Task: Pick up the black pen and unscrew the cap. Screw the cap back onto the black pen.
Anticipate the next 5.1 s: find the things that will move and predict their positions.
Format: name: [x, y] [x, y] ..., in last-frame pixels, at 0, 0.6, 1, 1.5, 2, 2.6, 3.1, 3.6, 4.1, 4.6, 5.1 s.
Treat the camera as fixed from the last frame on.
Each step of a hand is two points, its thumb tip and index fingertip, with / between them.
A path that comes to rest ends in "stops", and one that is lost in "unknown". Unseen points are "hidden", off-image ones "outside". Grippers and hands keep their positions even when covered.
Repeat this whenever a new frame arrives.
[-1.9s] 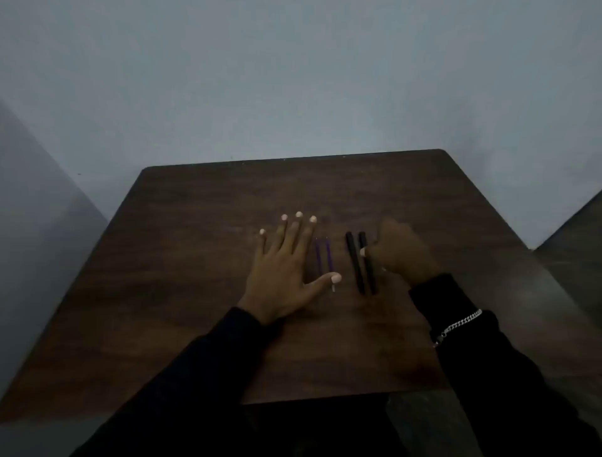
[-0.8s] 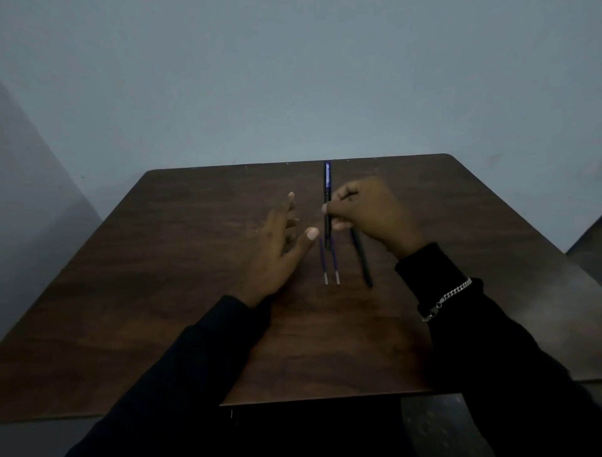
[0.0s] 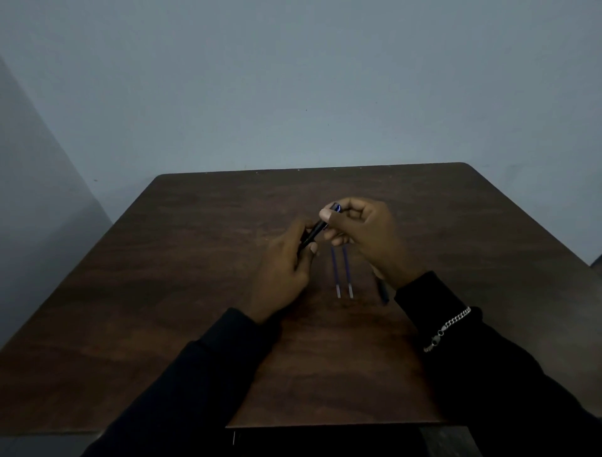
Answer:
black pen barrel: [309, 239] [299, 246] [300, 245] [300, 245] [299, 245] [300, 245] [299, 246] [314, 256] [317, 257] [315, 259] [308, 254]
black pen cap: [330, 214] [326, 219] [327, 217] [386, 196] [388, 240] [387, 245] [391, 250] hidden hidden hidden hidden
blue and black pen tip section: hidden hidden hidden [317, 225] [315, 224] [315, 225] [316, 226] [334, 239] [333, 244] [333, 246] [336, 235]
left hand: [315, 242]/[321, 229] [311, 231]/[321, 224] [312, 230]/[321, 219] [312, 232]/[317, 235] [317, 232]/[316, 244] [317, 235]/[315, 248] [315, 234]/[313, 250] [322, 248]/[324, 248] [324, 253]/[329, 246] [325, 252]/[332, 248] [318, 247]/[318, 254]
right hand: [323, 212]/[323, 213] [324, 219]/[318, 218] [325, 217]/[319, 216] [387, 188]/[378, 188] [386, 249]/[393, 247] [382, 245]/[390, 252] [397, 224]/[403, 239] [336, 222]/[352, 247] [333, 226]/[346, 253] [332, 227]/[355, 252] [338, 243]/[330, 236]

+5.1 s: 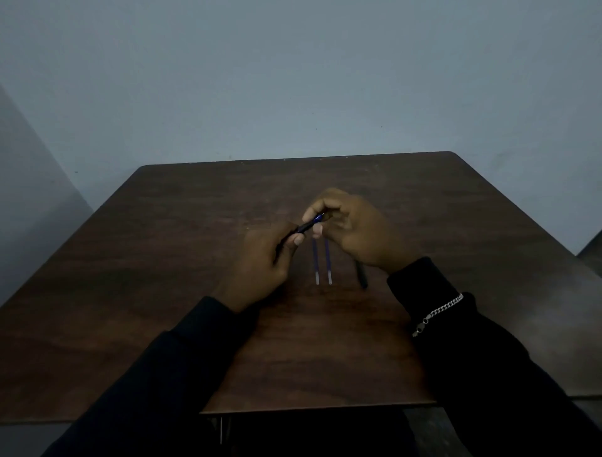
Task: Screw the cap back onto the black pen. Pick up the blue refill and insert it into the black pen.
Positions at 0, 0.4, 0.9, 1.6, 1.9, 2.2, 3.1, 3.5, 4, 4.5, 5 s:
blue and black pen tip section: [314, 221] [308, 229] [307, 228] [308, 228] [316, 222] [309, 227] [317, 218] [318, 215] [325, 202] [389, 197] [385, 226]
left hand: [296, 233]/[296, 240] [300, 236]/[305, 235] [301, 235]/[306, 231] [301, 235]/[305, 232] [300, 234]/[301, 238] [300, 235]/[305, 233] [299, 233]/[307, 230] [298, 232]/[302, 235] [292, 225]/[297, 236] [286, 224]/[288, 241] [287, 224]/[288, 239]
right hand: [315, 228]/[307, 220] [308, 217]/[311, 225] [305, 215]/[311, 227] [308, 215]/[311, 227] [318, 232]/[306, 222] [308, 219]/[310, 228] [308, 222]/[308, 225] [309, 220]/[308, 220] [320, 206]/[314, 201] [384, 205]/[394, 203] [383, 231]/[393, 234]

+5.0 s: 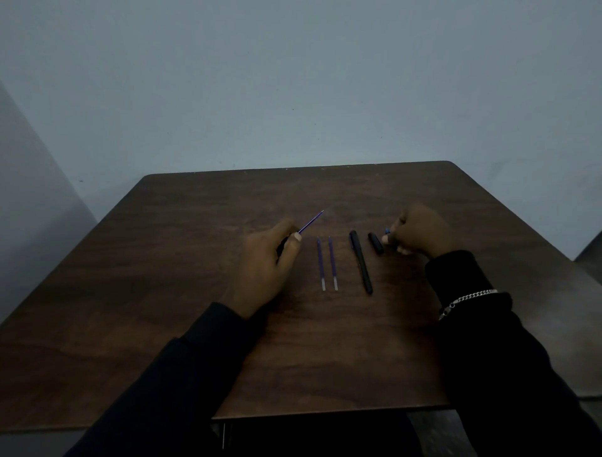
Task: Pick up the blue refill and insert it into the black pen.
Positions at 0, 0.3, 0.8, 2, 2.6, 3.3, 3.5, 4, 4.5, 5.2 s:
black pen barrel: [281, 247] [282, 246] [281, 246] [281, 245] [222, 243] [219, 242] [218, 243] [257, 241] [298, 242] [292, 240]
blue ink refill: [304, 228] [305, 228] [304, 228] [310, 216] [254, 262] [244, 262] [253, 245] stops
blue ink refill: [333, 265] [333, 265] [333, 265] [333, 265] [333, 265] [333, 265] [333, 265] [333, 265] [333, 265] [339, 198]
left hand: [293, 231]/[294, 246] [294, 231]/[296, 245] [292, 232]/[295, 247] [292, 234]/[295, 247] [229, 234]/[233, 246] [227, 230]/[229, 247] [227, 230]/[232, 249] [258, 238]/[263, 254] [312, 236]/[312, 253] [301, 232]/[314, 243]
right hand: [385, 238]/[395, 241] [383, 240]/[394, 241] [396, 230]/[393, 244] [324, 204]/[323, 208] [267, 238]/[270, 240] [260, 242]/[262, 243] [260, 237]/[264, 240] [335, 238]/[338, 237] [324, 240]/[325, 246] [341, 191]/[338, 199]

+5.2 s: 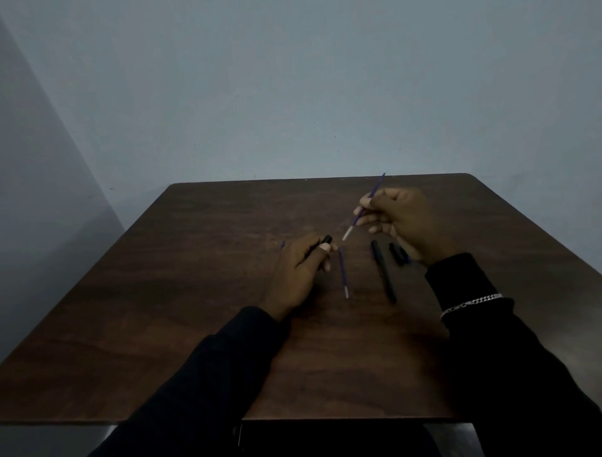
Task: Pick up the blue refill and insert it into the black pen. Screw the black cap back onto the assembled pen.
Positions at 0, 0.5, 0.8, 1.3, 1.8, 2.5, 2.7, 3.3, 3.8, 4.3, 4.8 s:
blue and black pen tip section: [406, 256] [406, 256] [406, 256] [406, 256] [406, 256] [406, 256] [406, 256] [407, 253] [402, 234] [368, 212] [366, 204]
blue ink refill: [364, 207] [357, 205] [357, 206] [339, 226] [334, 236] stops
right hand: [365, 201]/[362, 208] [357, 199]/[354, 202] [356, 200]/[353, 203] [340, 227]/[337, 228] [339, 228]/[337, 227] [412, 233]/[416, 241] [413, 238]/[415, 249] [408, 244]/[412, 251] [400, 229]/[403, 235] [366, 216]/[358, 199] [362, 210]/[358, 195]

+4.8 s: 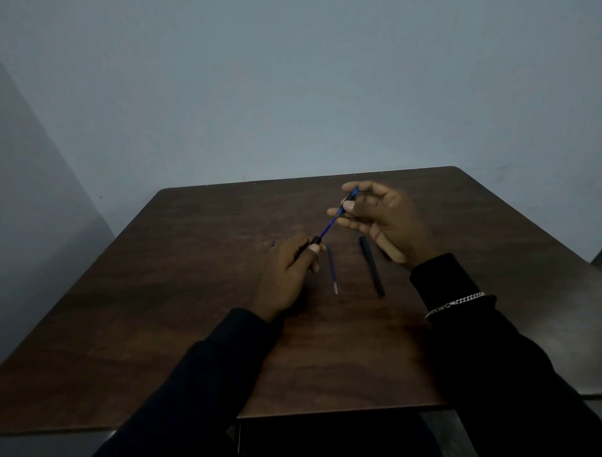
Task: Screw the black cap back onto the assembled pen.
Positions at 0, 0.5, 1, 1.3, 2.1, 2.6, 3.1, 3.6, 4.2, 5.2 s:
blue and black pen tip section: [349, 200] [341, 209] [331, 226] [333, 233] [326, 239] [333, 229] [332, 230] [326, 240] [331, 239] [334, 232]
left hand: [314, 243]/[324, 253] [314, 244]/[322, 255] [313, 244]/[314, 257] [314, 248]/[318, 258] [316, 248]/[323, 250] [313, 247]/[319, 252] [314, 246]/[319, 253] [317, 249]/[325, 251] [314, 250]/[323, 250] [319, 247]/[313, 265]
right hand: [346, 206]/[342, 191] [338, 215]/[334, 201] [329, 234]/[326, 224] [326, 236]/[330, 236] [320, 225]/[337, 245] [327, 237]/[322, 231] [327, 236]/[320, 224] [322, 223]/[341, 248] [323, 232]/[337, 246] [381, 251]/[388, 244]

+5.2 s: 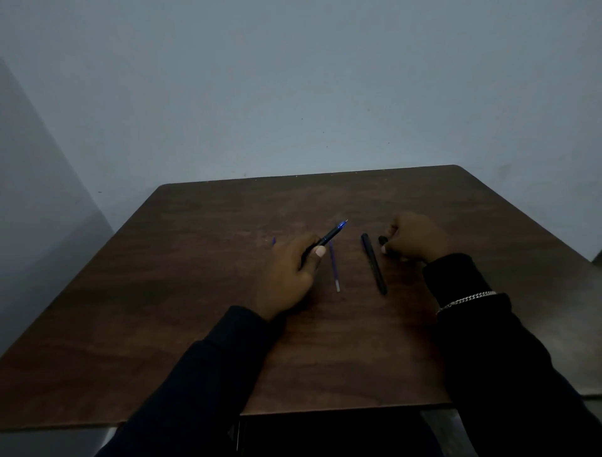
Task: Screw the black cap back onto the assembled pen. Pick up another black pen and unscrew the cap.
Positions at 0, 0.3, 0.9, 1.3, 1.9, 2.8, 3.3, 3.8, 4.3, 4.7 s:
black pen barrel: [310, 250] [310, 249] [308, 246] [308, 247] [306, 249] [324, 243] [389, 249] [396, 262] [402, 275] [397, 273]
black pen cap: [384, 241] [392, 230] [352, 204] [340, 215] [331, 225] [343, 215] [387, 207] hidden hidden hidden
left hand: [321, 244]/[315, 263] [321, 243]/[316, 262] [319, 240]/[315, 259] [320, 239]/[315, 257] [314, 244]/[313, 259] [331, 240]/[335, 242] [396, 236]/[385, 245] [399, 250]/[396, 251] [388, 243]/[386, 249] [353, 241]/[355, 248]
right hand: [383, 249]/[391, 242] [388, 239]/[394, 234] [354, 203]/[356, 190] [344, 215]/[345, 205] [339, 222]/[338, 214] [350, 207]/[347, 200] [382, 216]/[388, 201] [405, 238]/[410, 251] [400, 242]/[412, 253] [383, 237]/[389, 248]

